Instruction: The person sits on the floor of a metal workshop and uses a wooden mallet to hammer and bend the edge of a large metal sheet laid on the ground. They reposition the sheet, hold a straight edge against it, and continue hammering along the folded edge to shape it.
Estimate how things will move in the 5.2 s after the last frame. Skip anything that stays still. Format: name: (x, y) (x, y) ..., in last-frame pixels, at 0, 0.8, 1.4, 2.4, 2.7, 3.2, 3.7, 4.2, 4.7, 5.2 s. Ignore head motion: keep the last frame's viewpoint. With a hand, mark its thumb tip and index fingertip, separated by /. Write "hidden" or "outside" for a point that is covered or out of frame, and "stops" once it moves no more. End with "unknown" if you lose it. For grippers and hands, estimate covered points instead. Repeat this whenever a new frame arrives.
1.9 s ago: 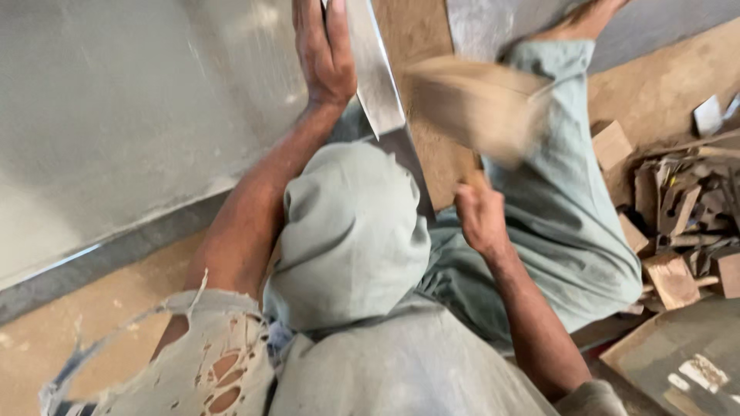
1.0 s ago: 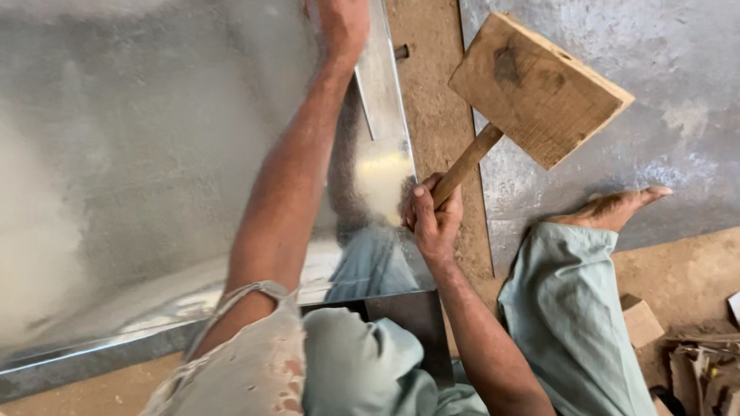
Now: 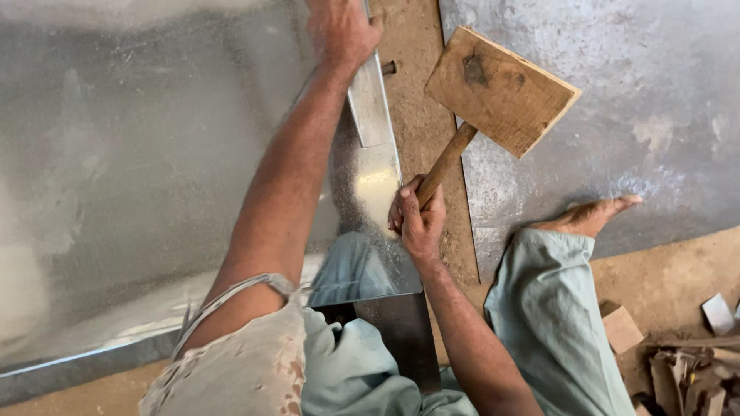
wooden mallet: (501, 92) outside outside (483, 131) (393, 105) outside outside outside outside (340, 148)
metal straight edge bar: hidden (357, 26) (361, 30) outside outside (356, 33) (361, 41) (358, 36) (359, 42) (345, 25)
right hand: (406, 187)/(409, 188) outside (457, 1)/outside (561, 105)/(550, 114) (413, 145)/(416, 151) (571, 37)/(543, 9) (465, 49)/(444, 75) (484, 94)/(462, 115) (486, 89)/(462, 104) (447, 229)/(443, 246)

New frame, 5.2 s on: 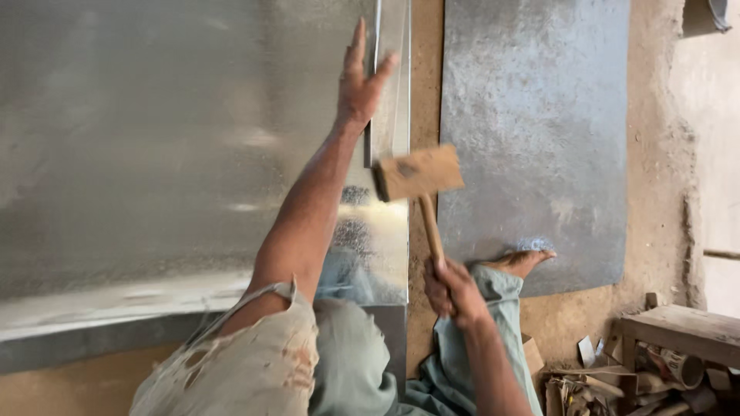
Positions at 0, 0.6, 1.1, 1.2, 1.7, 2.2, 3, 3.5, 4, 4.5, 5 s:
wooden mallet: (419, 174) outside stops
metal straight edge bar: (391, 75) (192, 265) outside outside stops
large shiny metal sheet: (173, 127) (173, 127) (173, 127) (173, 127) (173, 127) (97, 114) (259, 119) (376, 161) (380, 74) (326, 69) (269, 74)
left hand: (388, 60)/(366, 18) (188, 289)/(168, 246) (59, 398)/(24, 400) (77, 374)/(63, 369) (122, 313)/(124, 300) (105, 287)/(108, 273) (89, 291)/(98, 273) (182, 292)/(181, 278) (301, 167)/(285, 143) (173, 251)/(169, 237) (203, 298)/(219, 303)
right hand: (439, 259)/(432, 273) (394, 247)/(406, 232) (396, 207)/(400, 205) (398, 206)/(402, 205) (473, 201)/(462, 203) (438, 203)/(470, 178) (554, 190)/(551, 200) (597, 293)/(589, 307) (469, 308)/(461, 316) (448, 175)/(476, 154) (439, 218)/(439, 218)

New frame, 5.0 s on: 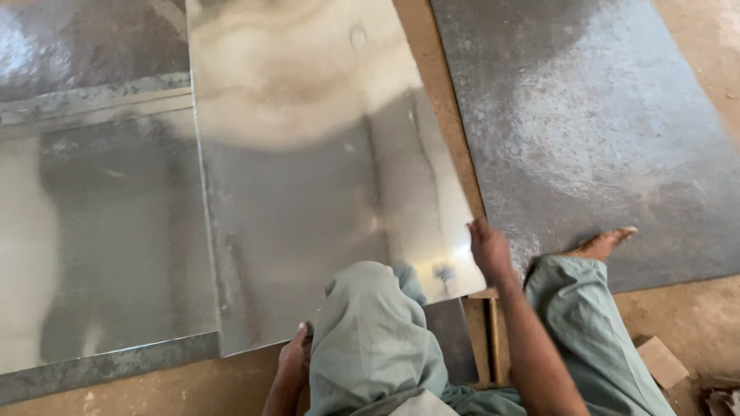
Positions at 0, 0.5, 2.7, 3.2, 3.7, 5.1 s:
wooden mallet: (487, 296) (487, 296) (508, 311) (535, 343) (496, 317) (509, 213)
metal straight edge bar: outside outside (439, 284) (442, 286) (444, 287) (434, 237)
large shiny metal sheet: (318, 156) (312, 162) (317, 255) stops
left hand: (303, 323)/(315, 329) (256, 352)/(249, 358) (418, 247)/(411, 229) unknown
right hand: (469, 223)/(473, 225) (447, 263)/(450, 245) (511, 383)/(512, 376) (519, 401)/(514, 401) (509, 384)/(514, 391) (498, 257)/(492, 262)

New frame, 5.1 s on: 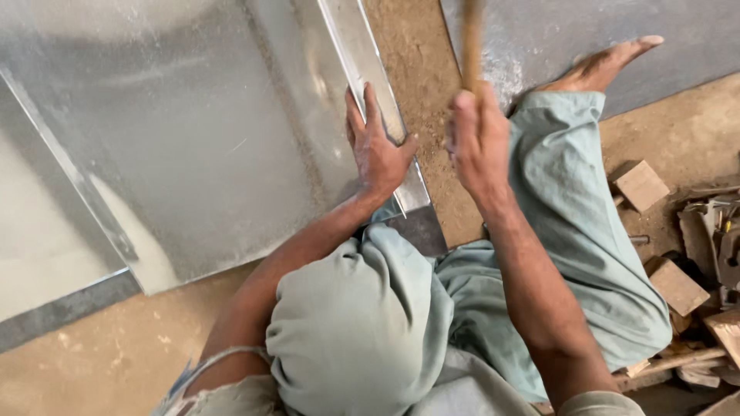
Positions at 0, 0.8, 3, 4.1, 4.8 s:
wooden mallet: (472, 29) (421, 85) outside outside outside
metal straight edge bar: (368, 92) (384, 116) hidden outside outside
left hand: (415, 139)/(364, 85) (392, 122)/(352, 87) unknown
right hand: (460, 104)/(454, 111) (468, 179)/(467, 186) (395, 85)/(403, 91) outside outside

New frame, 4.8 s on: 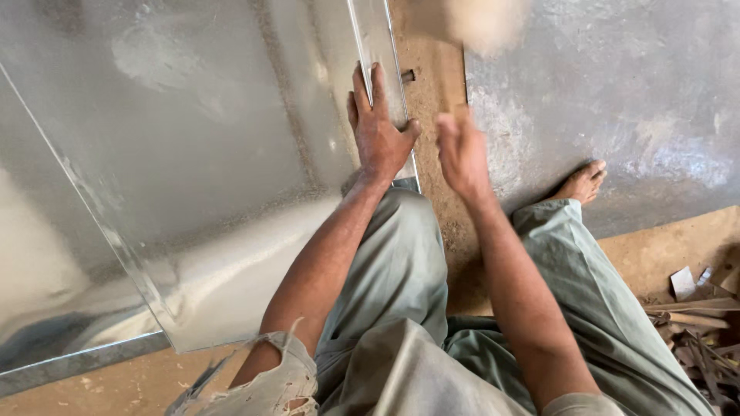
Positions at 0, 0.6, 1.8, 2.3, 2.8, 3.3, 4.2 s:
wooden mallet: (468, 21) (548, 99) (573, 91) outside outside outside outside
metal straight edge bar: (382, 75) (388, 97) (400, 103) (342, 26) outside outside outside
left hand: (416, 126)/(372, 67) (417, 118)/(371, 61) (391, 102)/(372, 68) (327, 5)/outside outside outside outside
right hand: (465, 114)/(454, 121) (476, 155)/(464, 164) (526, 184)/(496, 197) (382, 29)/(382, 45) outside outside outside

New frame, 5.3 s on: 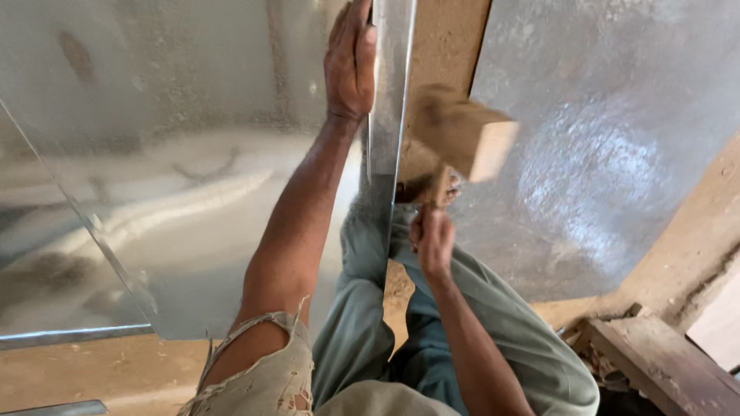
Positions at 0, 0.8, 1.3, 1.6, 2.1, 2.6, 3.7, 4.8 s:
wooden mallet: (462, 133) outside (502, 28) outside outside outside hidden outside
metal straight edge bar: (390, 69) outside outside outside outside outside outside outside
left hand: (367, 36)/outside (371, 63)/(348, 10) unknown
right hand: (442, 211)/(426, 225) (448, 46)/(428, 93) (466, 118)/(447, 139) (456, 97)/(438, 119) outside outside outside outside

